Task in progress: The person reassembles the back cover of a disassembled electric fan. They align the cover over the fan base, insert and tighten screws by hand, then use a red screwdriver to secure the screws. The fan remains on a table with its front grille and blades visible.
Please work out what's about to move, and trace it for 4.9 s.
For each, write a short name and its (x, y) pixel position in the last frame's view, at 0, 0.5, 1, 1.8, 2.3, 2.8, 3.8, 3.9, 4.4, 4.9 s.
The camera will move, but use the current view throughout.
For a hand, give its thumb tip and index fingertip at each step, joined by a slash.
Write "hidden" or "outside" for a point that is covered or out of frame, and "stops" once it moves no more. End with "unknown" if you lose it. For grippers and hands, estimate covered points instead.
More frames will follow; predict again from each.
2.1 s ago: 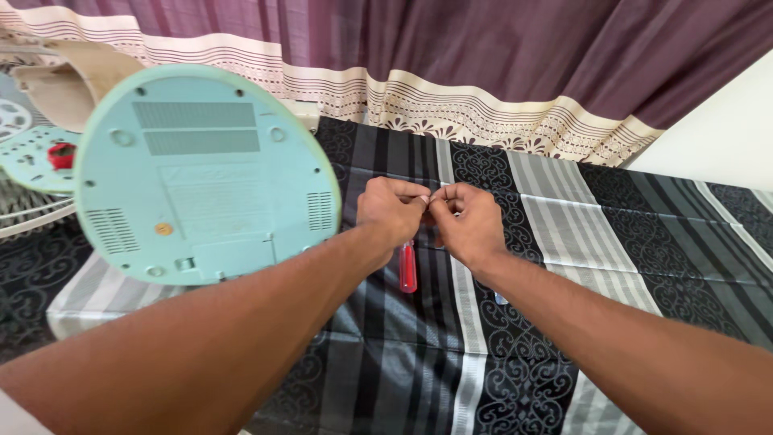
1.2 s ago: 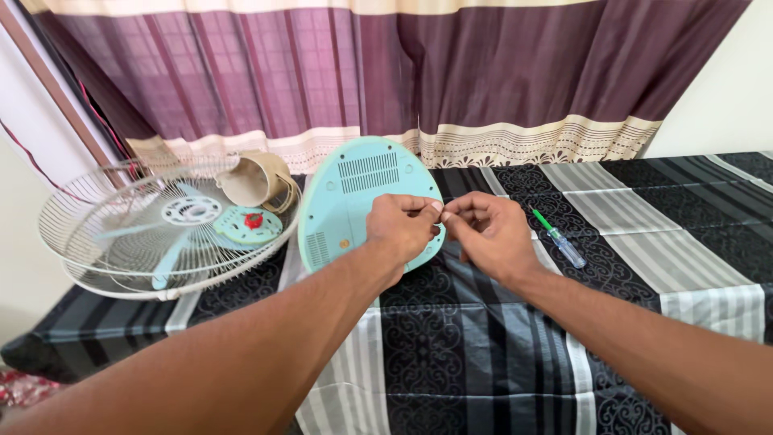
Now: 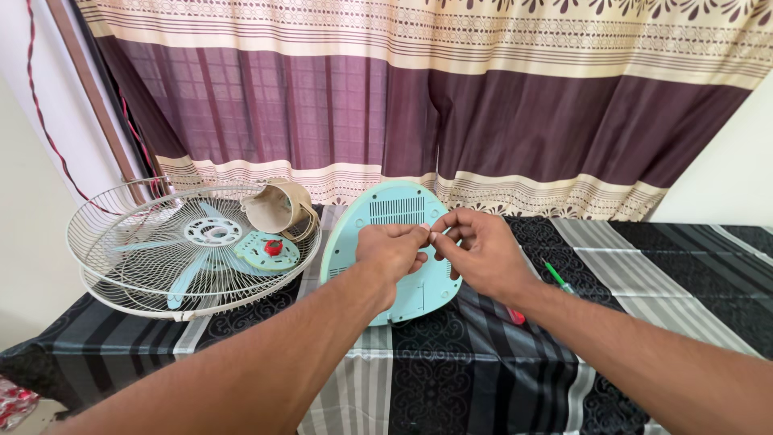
small metal screw: (431, 233) (407, 220) (396, 224) (381, 211) (371, 198) (370, 199) (369, 208) stops
left hand: (425, 227)/(428, 233) (403, 221)/(407, 227) (389, 224)/(394, 228) (381, 213)/(383, 219) (357, 201)/(351, 187) (375, 213)/(366, 189) (372, 210)/(377, 191) (372, 211)/(376, 192) (374, 208)/(371, 192) (372, 217)/(377, 192)
right hand: (434, 237)/(432, 235) (412, 222)/(409, 221) (399, 223)/(397, 223) (380, 211)/(380, 213) (373, 200)/(374, 204) (374, 200)/(375, 201) (374, 200)/(375, 211) (379, 205)/(378, 214) (375, 202)/(385, 201) (374, 205)/(384, 214)

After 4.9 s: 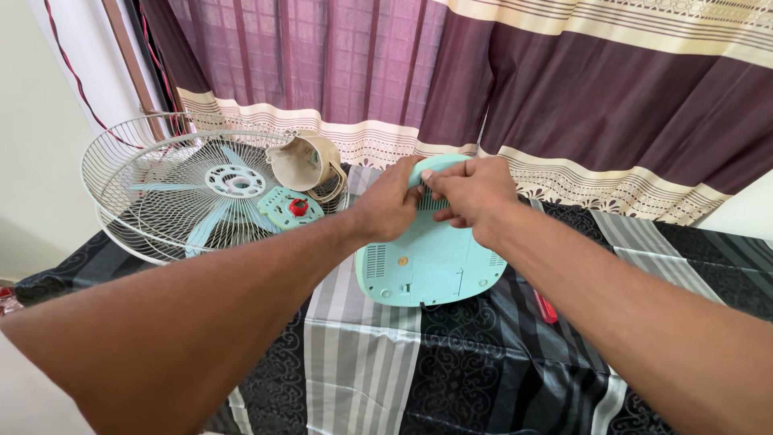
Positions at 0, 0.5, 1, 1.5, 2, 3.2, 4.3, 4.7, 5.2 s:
right hand: (425, 177)/(435, 188) (428, 182)/(439, 194) (432, 180)/(435, 190) (432, 182)/(442, 194) (425, 178)/(434, 188) (428, 174)/(440, 181) (425, 172)/(426, 191) (429, 173)/(439, 173) (430, 174)/(436, 185)

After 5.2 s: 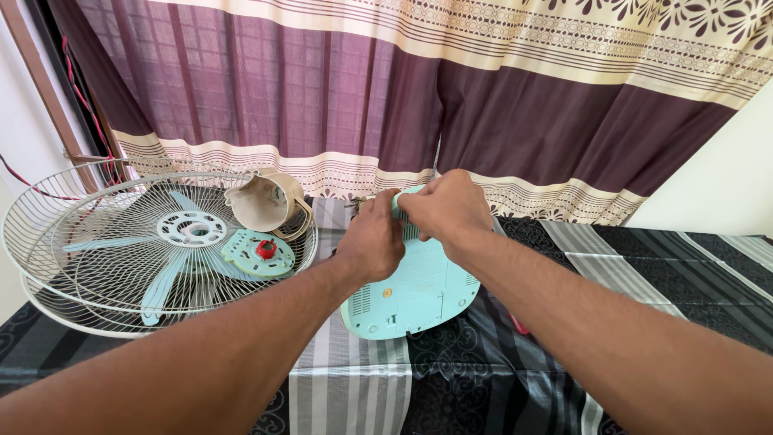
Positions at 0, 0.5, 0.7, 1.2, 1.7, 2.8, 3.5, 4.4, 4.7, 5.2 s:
right hand: (407, 208)/(413, 218) (407, 206)/(413, 210) (412, 209)/(421, 217) (407, 207)/(417, 212) (406, 206)/(410, 220) (407, 209)/(414, 210) (409, 208)/(421, 212) (423, 222)/(416, 225) (432, 229)/(425, 231) (450, 237)/(440, 241)

